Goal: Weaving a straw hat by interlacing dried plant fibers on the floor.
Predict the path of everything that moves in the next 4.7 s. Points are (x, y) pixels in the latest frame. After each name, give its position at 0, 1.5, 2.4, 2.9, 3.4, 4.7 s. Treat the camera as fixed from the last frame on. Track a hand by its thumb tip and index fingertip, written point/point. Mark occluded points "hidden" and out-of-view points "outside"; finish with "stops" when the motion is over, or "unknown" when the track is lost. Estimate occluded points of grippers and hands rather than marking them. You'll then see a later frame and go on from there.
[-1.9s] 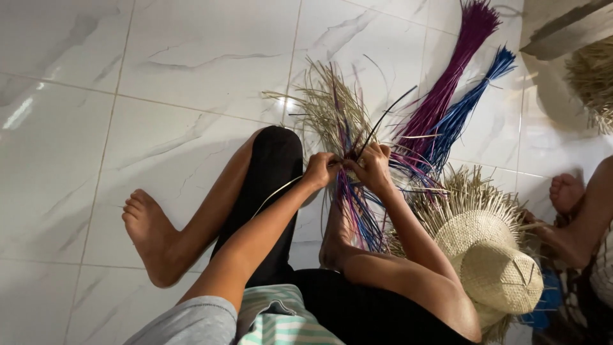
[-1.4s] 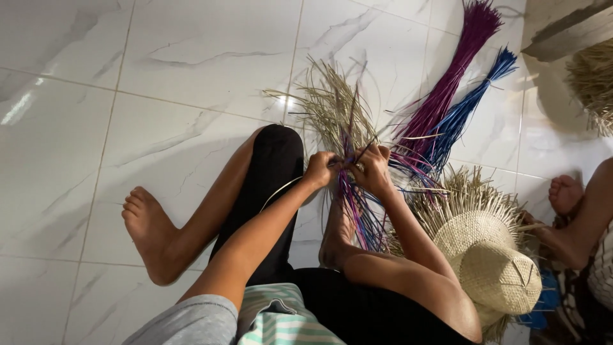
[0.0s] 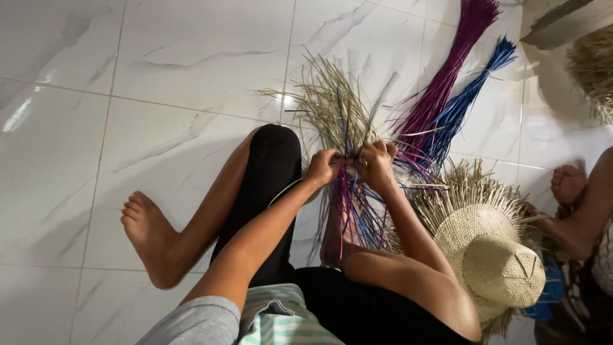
left hand: (344, 163)/(346, 160) (344, 174)/(345, 172) (349, 171)/(343, 168) (352, 162)/(346, 163) (352, 169)/(352, 164) (349, 165)/(347, 161)
right hand: (353, 161)/(360, 161) (351, 154)/(357, 151) (349, 150)/(355, 148) (352, 161)/(361, 158) stops

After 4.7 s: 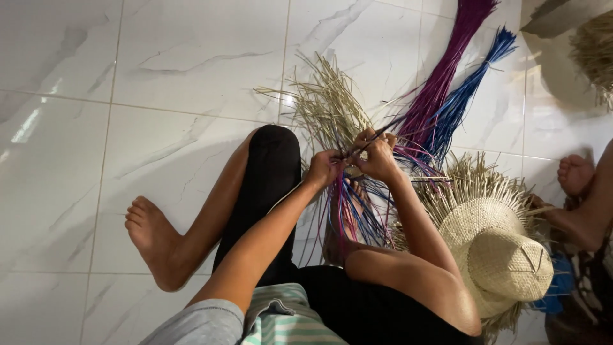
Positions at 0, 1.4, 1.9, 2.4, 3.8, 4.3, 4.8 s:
left hand: (346, 162)/(344, 158) (343, 159)/(339, 161) (344, 159)/(338, 166) (349, 160)/(336, 165) (355, 161)/(345, 162) (337, 162)/(343, 156) (332, 171)/(334, 166)
right hand: (348, 160)/(353, 154) (345, 162)/(350, 162) (347, 152)/(351, 150) (350, 163)/(350, 163) (356, 160)/(357, 155) (317, 179)/(315, 171) (362, 158)/(360, 169)

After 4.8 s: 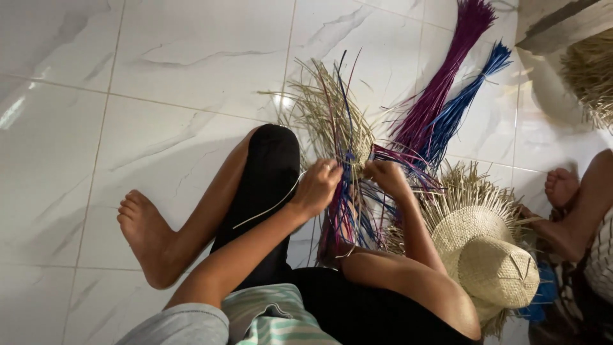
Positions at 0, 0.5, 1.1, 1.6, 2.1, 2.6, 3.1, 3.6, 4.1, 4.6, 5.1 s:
left hand: (337, 176)/(339, 171) (338, 166)/(332, 164) (336, 166)/(334, 163) (341, 167)/(340, 163) (344, 166)/(345, 167) (348, 167)/(350, 165) (347, 165)/(348, 163) (347, 163)/(346, 158) (348, 167)/(347, 166) stops
right hand: (366, 165)/(363, 175) (360, 166)/(359, 175) (385, 169)/(378, 157) (356, 136)/(367, 143) (348, 163)/(364, 166) (354, 166)/(360, 166) (355, 170)/(358, 173) (352, 166)/(358, 169) (355, 167)/(363, 167) (357, 162)/(360, 160) (355, 172)/(354, 171)

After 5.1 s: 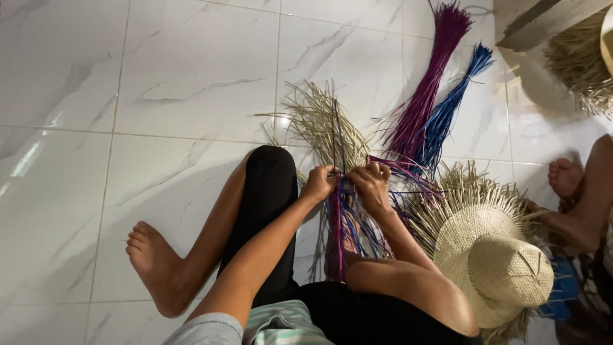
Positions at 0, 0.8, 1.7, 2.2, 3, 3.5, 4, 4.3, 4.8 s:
left hand: (341, 177)/(342, 174) (336, 177)/(340, 175) (341, 171)/(341, 170) (343, 174)/(339, 177) (350, 151)/(334, 166) (344, 153)/(330, 175) (349, 171)/(339, 173) (350, 173)/(341, 172) (337, 162)/(332, 175)
right hand: (346, 179)/(345, 178) (343, 171)/(348, 170) (346, 170)/(351, 171) (347, 166)/(350, 167) (329, 215)/(324, 202) (401, 224)/(386, 230) (349, 171)/(345, 168) (349, 175)/(348, 171) (308, 182)/(308, 181)

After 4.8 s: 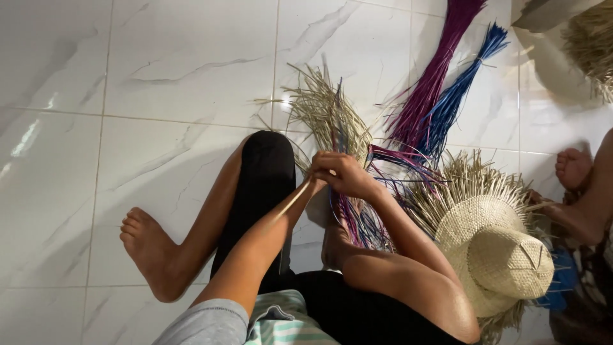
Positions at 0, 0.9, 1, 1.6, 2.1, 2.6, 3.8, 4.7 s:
left hand: (340, 154)/(335, 167) (337, 163)/(329, 161) (335, 167)/(330, 163) (330, 163)/(331, 161) (332, 163)/(332, 161) (334, 163)/(334, 161) stops
right hand: (311, 175)/(311, 174) (356, 165)/(355, 169) (355, 166)/(355, 170) (353, 175)/(352, 158) (335, 158)/(347, 151) (337, 167)/(340, 167) (340, 163)/(348, 164) (337, 165)/(352, 165)

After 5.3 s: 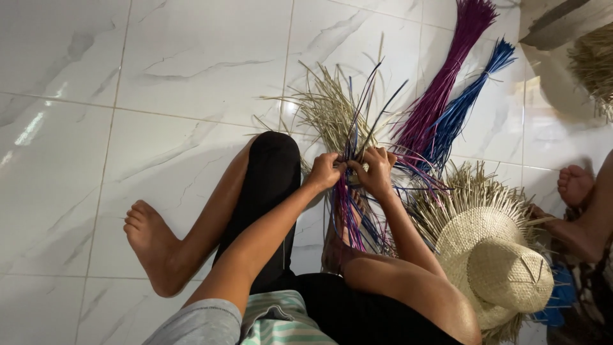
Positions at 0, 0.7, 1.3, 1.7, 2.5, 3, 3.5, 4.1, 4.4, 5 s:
left hand: (347, 164)/(344, 164) (349, 165)/(346, 163) (353, 165)/(347, 164) (351, 166)/(342, 166) (354, 166)/(348, 166) (355, 165)/(349, 164) (351, 164)/(345, 168) (362, 162)/(358, 160) (355, 158)/(338, 169) (339, 170)/(339, 166)
right hand: (346, 164)/(361, 166) (351, 162)/(359, 160) (356, 158)/(358, 157) (356, 163)/(358, 167) (357, 156)/(361, 160) (354, 162)/(361, 157) (350, 185)/(355, 184) (359, 165)/(360, 162) (354, 168)/(355, 162) (369, 155)/(369, 152)

